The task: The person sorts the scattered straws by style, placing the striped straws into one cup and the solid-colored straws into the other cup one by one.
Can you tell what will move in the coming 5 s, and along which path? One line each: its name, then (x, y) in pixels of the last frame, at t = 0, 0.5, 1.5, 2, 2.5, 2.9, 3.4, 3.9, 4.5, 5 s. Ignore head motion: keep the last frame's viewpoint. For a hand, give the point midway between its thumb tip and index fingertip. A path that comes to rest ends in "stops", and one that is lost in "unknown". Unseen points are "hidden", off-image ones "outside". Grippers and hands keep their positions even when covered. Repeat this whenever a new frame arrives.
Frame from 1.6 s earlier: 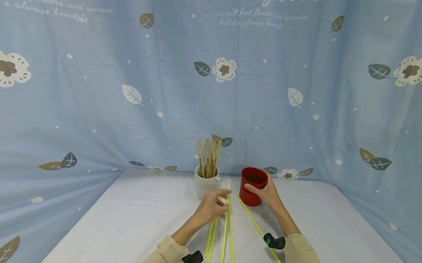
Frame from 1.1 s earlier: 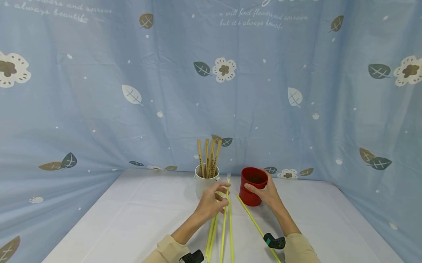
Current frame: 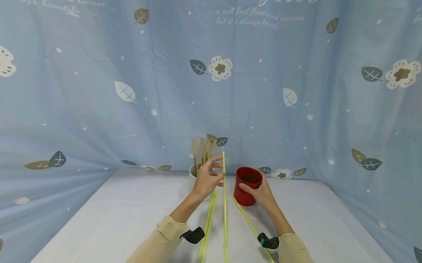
yellow-green straw: (225, 194) (225, 169) (239, 143) (245, 153) (248, 160) stops
left hand: (222, 166) (221, 146) (235, 122) (242, 136) (246, 146) (249, 153) (250, 155) (248, 158) (244, 167) (242, 182)

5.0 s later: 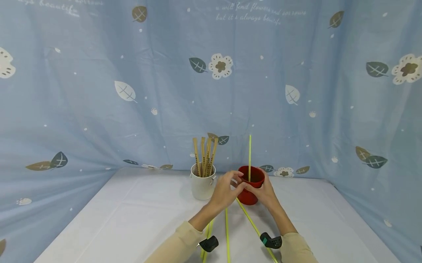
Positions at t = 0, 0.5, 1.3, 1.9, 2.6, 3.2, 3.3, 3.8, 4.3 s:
left hand: (243, 181) (236, 194) (230, 210) (230, 218) (226, 225) (227, 224) (227, 225) (227, 220) (228, 209)

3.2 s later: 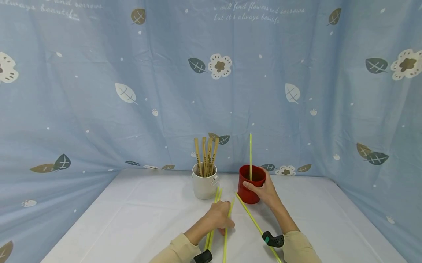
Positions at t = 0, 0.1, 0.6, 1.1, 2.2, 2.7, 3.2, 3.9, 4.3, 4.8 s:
yellow-green straw: (226, 231) (226, 230) (226, 229) (224, 228) (222, 223) (222, 220) (226, 215) (229, 202) (232, 193) (236, 174)
left hand: (229, 223) (229, 224) (228, 219) (229, 208) (228, 201) (227, 197) (229, 192) (231, 181) (232, 174) (236, 159)

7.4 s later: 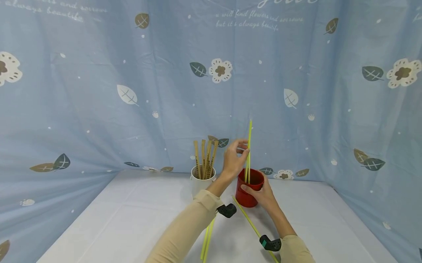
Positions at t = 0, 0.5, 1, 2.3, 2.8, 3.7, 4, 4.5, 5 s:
yellow-green straw: (248, 154) (248, 159) (247, 162) (244, 162) stops
left hand: (249, 146) (248, 154) (247, 158) (243, 161) (239, 168) (238, 187) (240, 197) (247, 211) (257, 224)

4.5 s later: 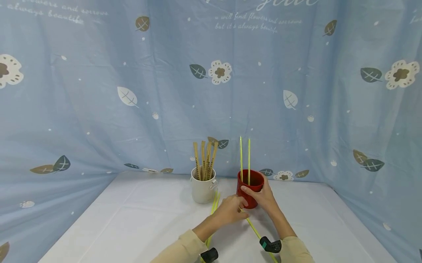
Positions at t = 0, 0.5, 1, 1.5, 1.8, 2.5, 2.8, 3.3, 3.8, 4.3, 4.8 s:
yellow-green straw: (255, 232) (255, 232) (254, 233) (249, 232) (248, 232) (245, 232) (244, 233) (245, 235) (243, 240) (254, 232) (253, 203)
left hand: (246, 213) (257, 226) (253, 231) (250, 233) (249, 233) (245, 231) (243, 232) (241, 234) (239, 237) (245, 226) (245, 211)

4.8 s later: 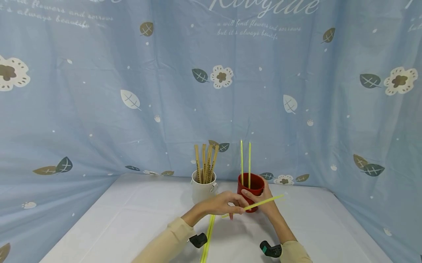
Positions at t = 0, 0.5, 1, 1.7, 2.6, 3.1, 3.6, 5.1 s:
yellow-green straw: (253, 206) (244, 187) (238, 167) (236, 152) (242, 156) (249, 163) (250, 165) (247, 166)
left hand: (245, 214) (242, 196) (237, 175) (236, 155) (243, 164) (248, 172) (248, 177) (239, 189)

